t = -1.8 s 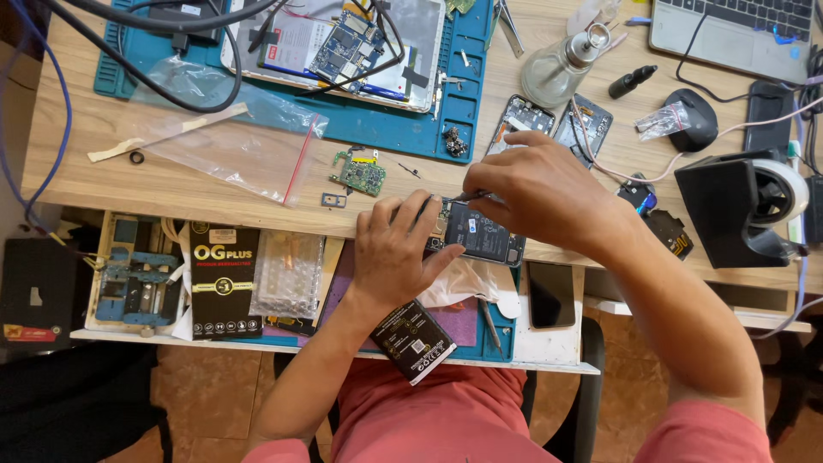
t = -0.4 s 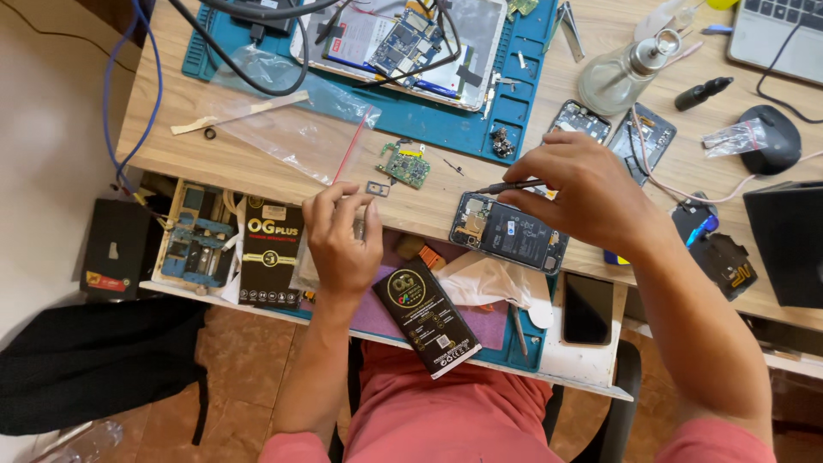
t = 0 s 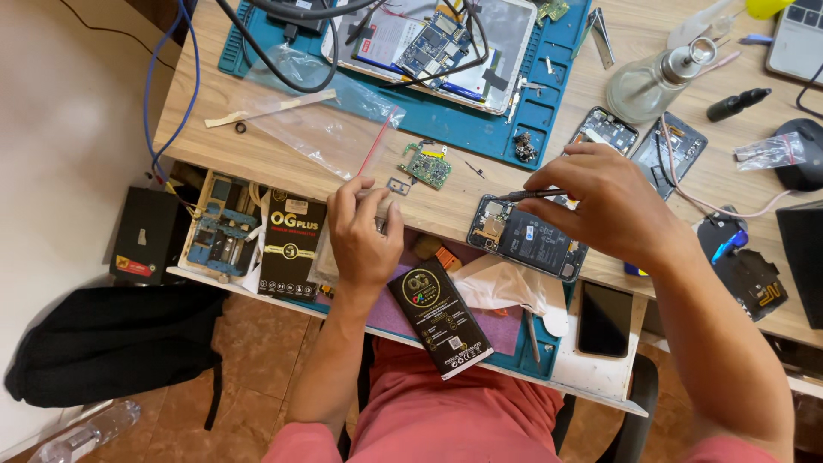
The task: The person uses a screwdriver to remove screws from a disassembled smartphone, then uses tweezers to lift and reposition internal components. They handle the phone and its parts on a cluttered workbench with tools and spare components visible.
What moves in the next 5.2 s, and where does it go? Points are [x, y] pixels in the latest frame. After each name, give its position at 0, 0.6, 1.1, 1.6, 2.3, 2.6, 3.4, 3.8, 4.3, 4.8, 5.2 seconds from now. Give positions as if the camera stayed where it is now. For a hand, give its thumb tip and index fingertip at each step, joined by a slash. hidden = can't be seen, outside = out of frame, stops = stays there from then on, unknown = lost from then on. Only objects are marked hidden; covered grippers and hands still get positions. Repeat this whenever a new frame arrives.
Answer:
slim precision screwdriver: [535, 194] [540, 200] [542, 203] [543, 203] [585, 227] [581, 223] [576, 220] [580, 215] [558, 210] [544, 208] [539, 206]
left hand: [392, 203]/[387, 193] [396, 188]/[391, 187] [393, 178]/[380, 188] [390, 179]/[386, 178] [501, 204]/[492, 162] [502, 207]/[491, 160] [504, 210]/[488, 155] [457, 175]/[483, 153] [480, 213]/[500, 201] stops
right hand: [524, 200]/[526, 190] [530, 206]/[533, 196] [538, 207]/[539, 199] [537, 208]/[539, 199] [582, 235]/[587, 223] [580, 232]/[586, 219] [578, 226]/[583, 217] [579, 218]/[586, 206] [554, 211]/[557, 206] [543, 210]/[546, 204] [538, 210]/[541, 205]

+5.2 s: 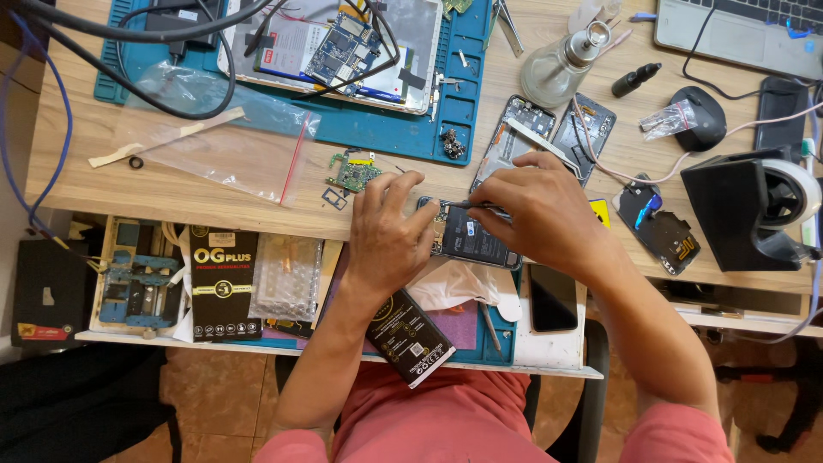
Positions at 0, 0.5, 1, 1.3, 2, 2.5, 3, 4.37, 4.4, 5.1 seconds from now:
slim precision screwdriver: [476, 205] [457, 199] [461, 200] [463, 200] [466, 198] [520, 214] [504, 231] [465, 202] stops
left hand: [422, 219]/[436, 207] [418, 224]/[433, 203] [325, 205]/[315, 205] [326, 204]/[316, 208] [414, 195]/[398, 186] [421, 202]/[407, 189] [418, 209]/[407, 171] [401, 225]/[418, 212] [401, 224]/[418, 212] [402, 220]/[414, 218]
right hand: [475, 208]/[477, 203] [464, 203]/[454, 188] [461, 204]/[484, 198] [461, 213]/[469, 192] [459, 211]/[462, 192] [504, 218]/[513, 206] [492, 239]/[503, 227] [464, 204]/[469, 199] [463, 204]/[468, 199] [458, 204]/[458, 198]

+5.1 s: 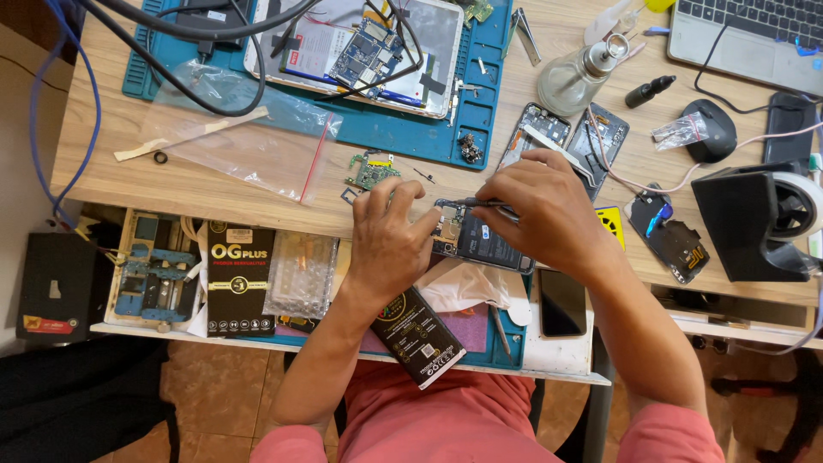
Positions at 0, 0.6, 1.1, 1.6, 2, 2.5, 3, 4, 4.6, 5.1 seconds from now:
slim precision screwdriver: [484, 203] [484, 202] [486, 204] [505, 202] [504, 207] [504, 208] [509, 215] [486, 201] [482, 200] [457, 195]
left hand: [424, 220]/[436, 218] [421, 223]/[435, 218] [421, 226]/[438, 216] [421, 212]/[432, 204] [430, 212]/[437, 208] [428, 209]/[434, 212] [440, 218]/[442, 221] [423, 227]/[438, 211] [424, 227]/[438, 215] [403, 220]/[424, 205]
right hand: [481, 205]/[481, 199] [479, 205]/[481, 199] [481, 207]/[482, 198] [501, 204]/[504, 195] [493, 213]/[494, 200] [493, 213]/[497, 201] [499, 221]/[505, 217] [483, 206]/[486, 198] [478, 203]/[478, 197] [454, 193]/[464, 189]

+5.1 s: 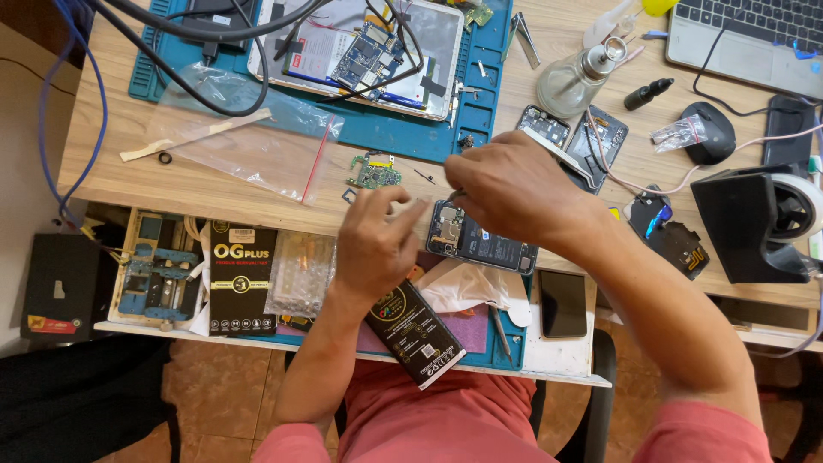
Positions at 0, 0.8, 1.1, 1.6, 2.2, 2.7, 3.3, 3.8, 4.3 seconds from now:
slim precision screwdriver: [457, 195] [470, 194] [463, 200] [457, 201] [458, 208] [460, 204] [513, 233] [516, 231] [506, 227]
left hand: [403, 220]/[424, 205] [348, 208]/[353, 191] [351, 206]/[358, 193] [359, 197]/[356, 192] [360, 188]/[349, 194] [363, 193]/[361, 193] [429, 213]/[411, 168] [428, 213]/[407, 167] [401, 214]/[415, 168]
right hand: [453, 193]/[463, 190] [461, 201]/[478, 193] [466, 207]/[461, 195] [453, 215]/[451, 194] [464, 218]/[458, 201] [470, 204]/[469, 198] [503, 241]/[510, 233] [503, 233]/[507, 222] [497, 234]/[502, 219]

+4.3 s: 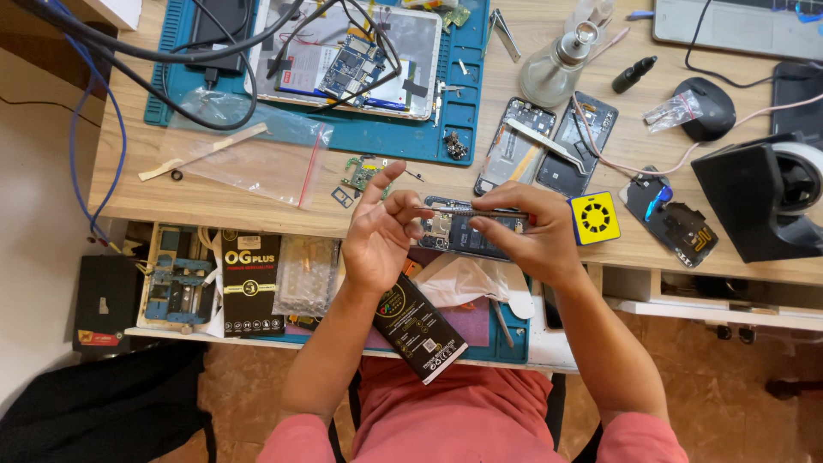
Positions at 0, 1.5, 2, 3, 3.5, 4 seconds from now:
slim precision screwdriver: [481, 212] [428, 214] hidden hidden hidden [451, 204]
left hand: [382, 207]/[397, 165] [405, 237]/[415, 231] [331, 211]/[330, 203] [349, 205]/[339, 207] [336, 194]/[331, 188] [381, 211]/[369, 199]
right hand: [474, 220]/[476, 205] [427, 216]/[429, 205] [441, 213]/[438, 207] [433, 216]/[436, 204] [434, 217]/[441, 207] [447, 209]/[453, 202]

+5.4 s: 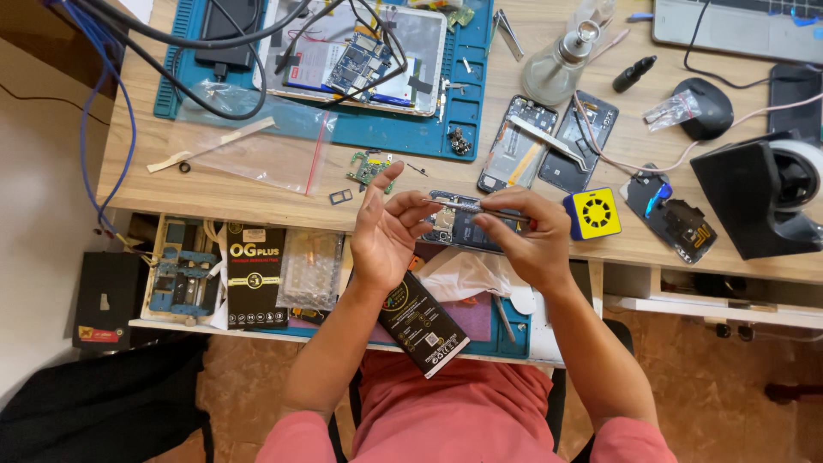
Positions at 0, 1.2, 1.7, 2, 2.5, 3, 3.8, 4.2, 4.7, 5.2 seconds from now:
slim precision screwdriver: [484, 210] [458, 218] [450, 214] [449, 213] [442, 218] [459, 214] [459, 214] [460, 214] [483, 209] [507, 197]
left hand: [373, 195]/[398, 166] [410, 232]/[421, 227] [414, 237]/[414, 235] [414, 238]/[418, 233] [401, 232]/[408, 224] [408, 230]/[415, 218] [412, 231]/[419, 219] [415, 233]/[423, 218] [422, 234]/[428, 212] [402, 212]/[406, 199]
right hand: [478, 215]/[485, 204] [456, 222]/[459, 217] [451, 216]/[457, 210] [452, 215]/[455, 211] [445, 218]/[447, 213] [459, 218]/[461, 212] [458, 218]/[460, 211] [460, 220]/[462, 214] [482, 212]/[477, 205] [498, 199]/[500, 190]

